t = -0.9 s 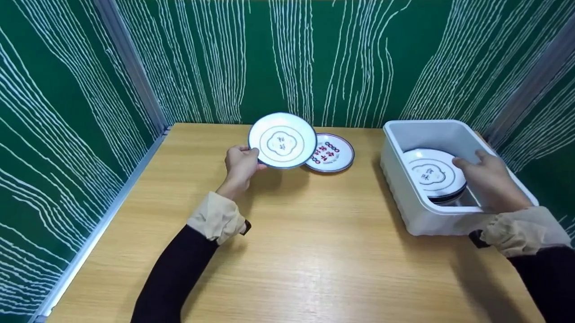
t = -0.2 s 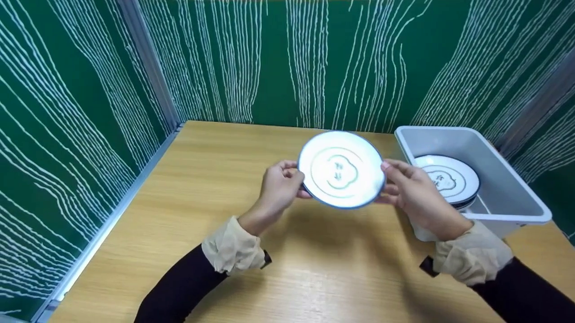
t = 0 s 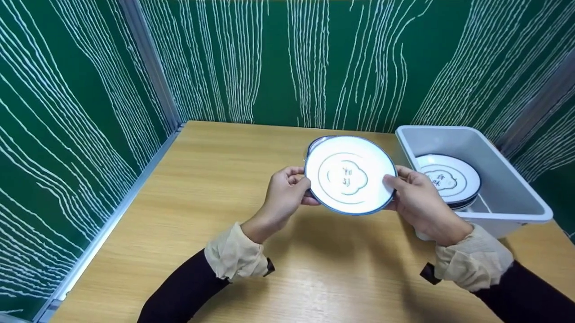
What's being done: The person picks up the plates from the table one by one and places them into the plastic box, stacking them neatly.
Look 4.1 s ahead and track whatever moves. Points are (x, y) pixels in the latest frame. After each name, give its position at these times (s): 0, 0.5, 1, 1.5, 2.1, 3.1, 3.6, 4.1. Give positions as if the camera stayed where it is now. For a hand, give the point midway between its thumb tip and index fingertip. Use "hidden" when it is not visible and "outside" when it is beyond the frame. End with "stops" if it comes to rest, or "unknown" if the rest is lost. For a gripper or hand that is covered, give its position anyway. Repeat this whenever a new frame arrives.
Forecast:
white plate with black flower outline: (350, 175) (378, 171) (436, 167) (479, 163) (473, 175) (462, 176) (458, 180) (458, 180)
white plate with red characters: (319, 144) (319, 144) (319, 144) (319, 144) (319, 144) (361, 153) (356, 157) (360, 155)
left hand: (323, 174) (329, 178) (314, 168) (315, 159) (324, 153) (322, 163) (316, 158) (303, 153)
right hand: (396, 169) (424, 165) unknown

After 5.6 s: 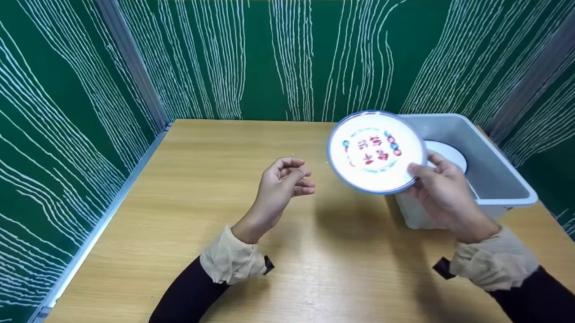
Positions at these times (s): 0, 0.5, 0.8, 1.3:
white plate with red characters: (376, 153) (438, 136) (454, 144) (451, 156)
left hand: (317, 164) (308, 168) (321, 170) (355, 183)
right hand: (422, 153) (483, 138) (498, 142) (490, 147)

